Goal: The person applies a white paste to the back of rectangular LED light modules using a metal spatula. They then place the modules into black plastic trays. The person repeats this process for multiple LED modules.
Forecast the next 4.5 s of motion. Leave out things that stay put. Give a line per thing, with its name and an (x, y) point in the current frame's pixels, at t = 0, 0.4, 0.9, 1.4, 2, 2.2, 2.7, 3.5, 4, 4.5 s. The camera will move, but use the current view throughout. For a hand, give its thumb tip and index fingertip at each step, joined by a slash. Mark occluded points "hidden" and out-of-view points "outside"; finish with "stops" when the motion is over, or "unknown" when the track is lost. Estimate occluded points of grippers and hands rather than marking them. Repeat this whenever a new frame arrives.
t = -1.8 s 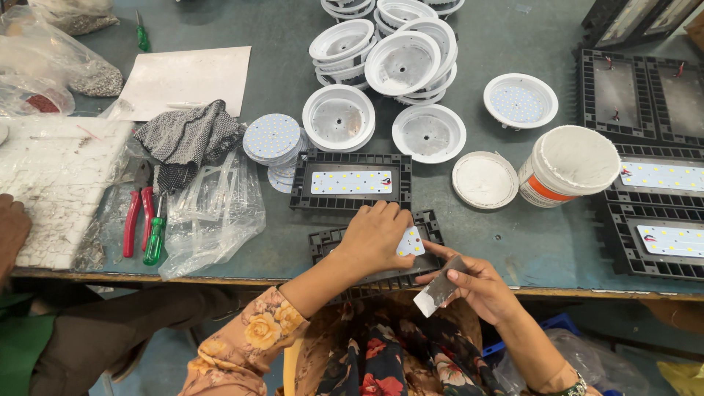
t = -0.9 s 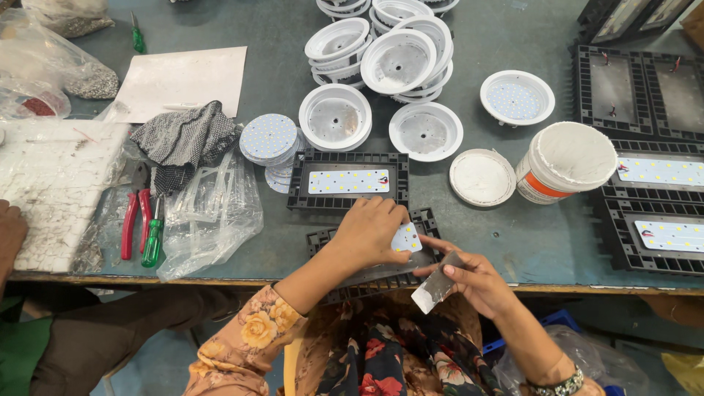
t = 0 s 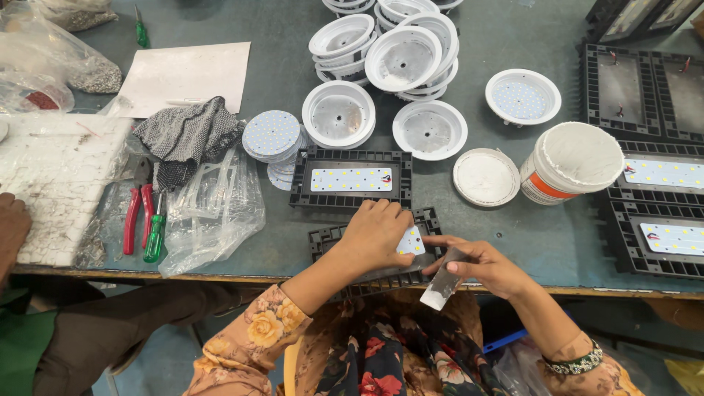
metal spatula: (444, 279) (468, 270) (475, 268) (493, 236) (529, 241) (510, 234) (524, 247) (509, 248) (491, 267) (433, 263)
rectangular white LED module: (400, 243) (395, 247) (378, 249) (377, 250) (377, 250) (377, 250) (377, 250) (377, 250) (377, 250) (347, 241)
black plastic tray: (378, 252) (378, 252) (378, 252) (378, 252) (378, 252) (378, 252) (378, 252) (378, 252) (380, 250) (346, 245)
left hand: (409, 259)/(405, 225) (407, 261)/(404, 229) (410, 263)/(408, 231) (326, 227)/(320, 225) (307, 178)/(302, 155) (308, 182)/(306, 158) (316, 189)/(309, 165) (313, 197)/(312, 163) (346, 322)/(321, 243) (297, 284)/(296, 219)
right hand: (451, 266)/(437, 273) (478, 255)/(460, 259) (489, 252)/(472, 257) (513, 227)/(500, 224) (544, 241)/(536, 234) (527, 233)/(519, 228) (538, 246)/(531, 240) (525, 245)/(519, 241) (507, 263)/(503, 258) (446, 254)/(441, 251)

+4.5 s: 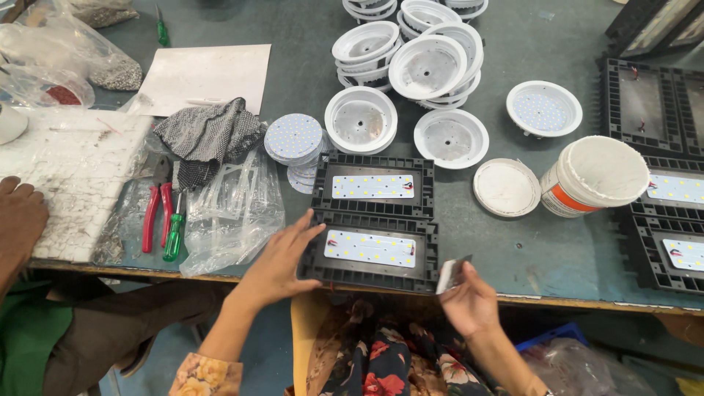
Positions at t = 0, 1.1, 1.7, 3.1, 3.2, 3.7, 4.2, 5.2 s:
metal spatula: (453, 274) (463, 199) (502, 247) (521, 254) (546, 244) (598, 162) (582, 170) (640, 176)
rectangular white LED module: (373, 187) (384, 190) (388, 191) (402, 176) (404, 177) (402, 177) stops
left hand: (318, 289)/(321, 224) (339, 187)/(325, 175) (360, 198)/(355, 172) (378, 171)/(380, 140) (383, 173)/(384, 141) (375, 179)/(376, 146) (374, 178)/(373, 147) (371, 180)/(371, 148)
right hand: (467, 266)/(462, 262) (477, 198)/(472, 192) (520, 243)/(513, 240) (537, 248)/(528, 246) (572, 243)/(564, 236) (604, 165)/(596, 162) (580, 175)/(571, 167) (654, 182)/(652, 171)

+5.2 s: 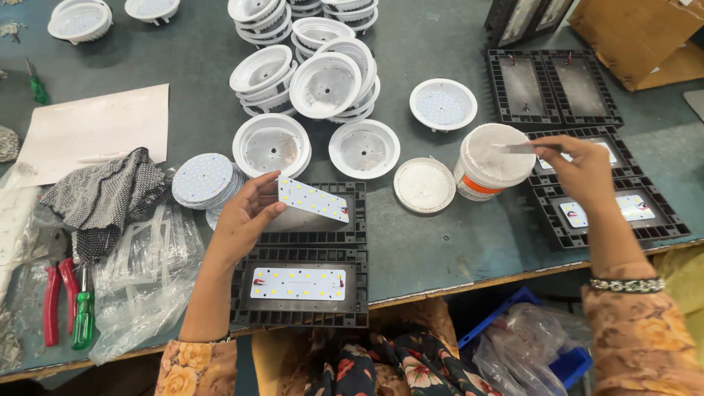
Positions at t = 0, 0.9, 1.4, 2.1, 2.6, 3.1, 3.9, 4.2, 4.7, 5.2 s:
metal spatula: (526, 148) (507, 98) (446, 162) (400, 158) (368, 155) (343, 193) (347, 186) (348, 187) (330, 195) (340, 196)
rectangular white LED module: (313, 199) (314, 195) (330, 186) (363, 186) (381, 181) (374, 184) (379, 170) stops
left hand: (284, 206)/(279, 173) (297, 198)/(284, 158) (335, 183)/(333, 155) (368, 165)/(382, 143) (350, 234)/(342, 164) (352, 232)/(343, 165) (359, 216)/(340, 162) stops
right hand: (537, 151)/(533, 142) (525, 107)/(524, 93) (460, 165)/(454, 145) (421, 152)/(409, 142) (377, 151)/(367, 148) (369, 188)/(347, 193) (368, 212)/(352, 206) (375, 209)/(359, 204) (351, 195)/(339, 199) (352, 197)/(351, 194)

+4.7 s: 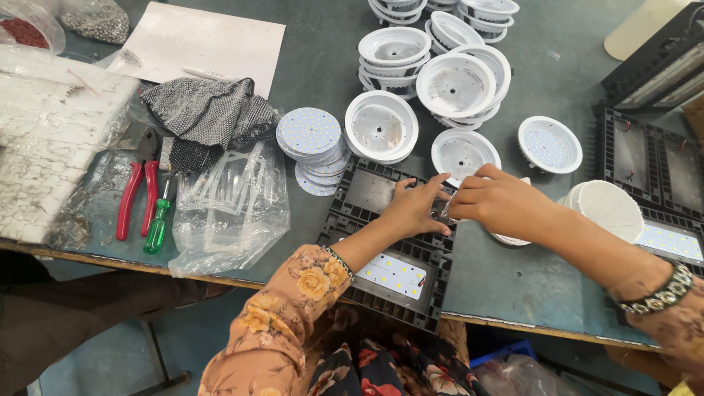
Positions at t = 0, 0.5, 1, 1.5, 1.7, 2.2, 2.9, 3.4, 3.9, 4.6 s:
metal spatula: (448, 208) (453, 211) (452, 209) (450, 206) (444, 183) (450, 206) (456, 206) (469, 197) (474, 199) (442, 206)
right hand: (472, 217)/(456, 215) (467, 217)/(465, 214) (454, 217)/(450, 214) (472, 215)/(459, 214) (468, 211)/(450, 215) (472, 211)/(457, 216) (487, 211)/(461, 216) (504, 199)/(472, 198) (495, 219)/(480, 212) (471, 211)/(450, 213)

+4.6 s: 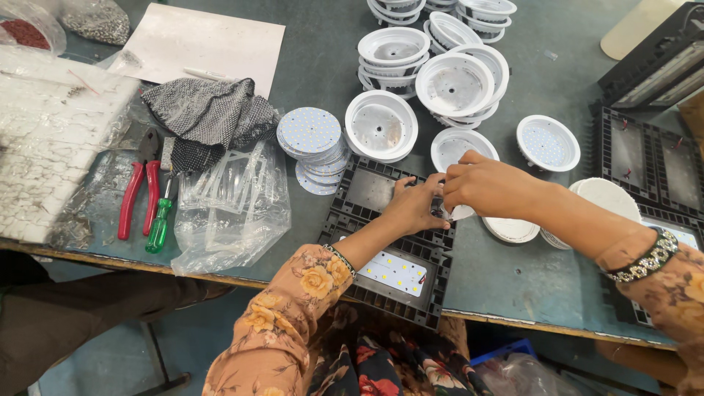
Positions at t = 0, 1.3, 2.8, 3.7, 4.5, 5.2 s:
metal spatula: (442, 205) (536, 193) (575, 162) (515, 186) (484, 194) (528, 176)
left hand: (448, 230)/(445, 177) (449, 229)/(446, 184) (450, 231)/(454, 196) stops
right hand: (471, 209)/(450, 211) (571, 203)/(533, 201) (620, 164)/(591, 161) (544, 196)/(513, 193) (517, 194)/(482, 195) (571, 186)/(520, 181)

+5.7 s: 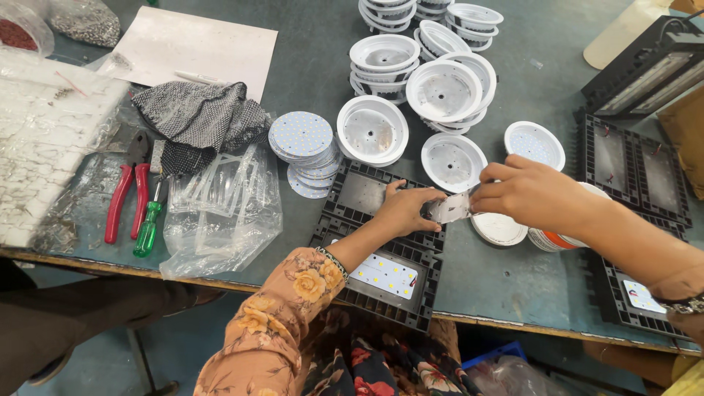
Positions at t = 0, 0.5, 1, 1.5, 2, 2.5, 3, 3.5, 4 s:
metal spatula: (473, 198) (632, 193) (592, 215) (599, 224) (621, 219) (511, 204) (384, 187) (368, 196) (385, 195)
left hand: (439, 233)/(444, 200) (434, 243)/(437, 185) (363, 248)/(357, 201) (354, 296)/(354, 260) (342, 288)/(341, 255) (304, 218)/(295, 192) (321, 205)/(322, 191) stops
right hand: (506, 209)/(470, 206) (658, 204)/(659, 195) (600, 213)/(593, 208) (608, 221)/(602, 216) (635, 220)/(631, 211) unknown

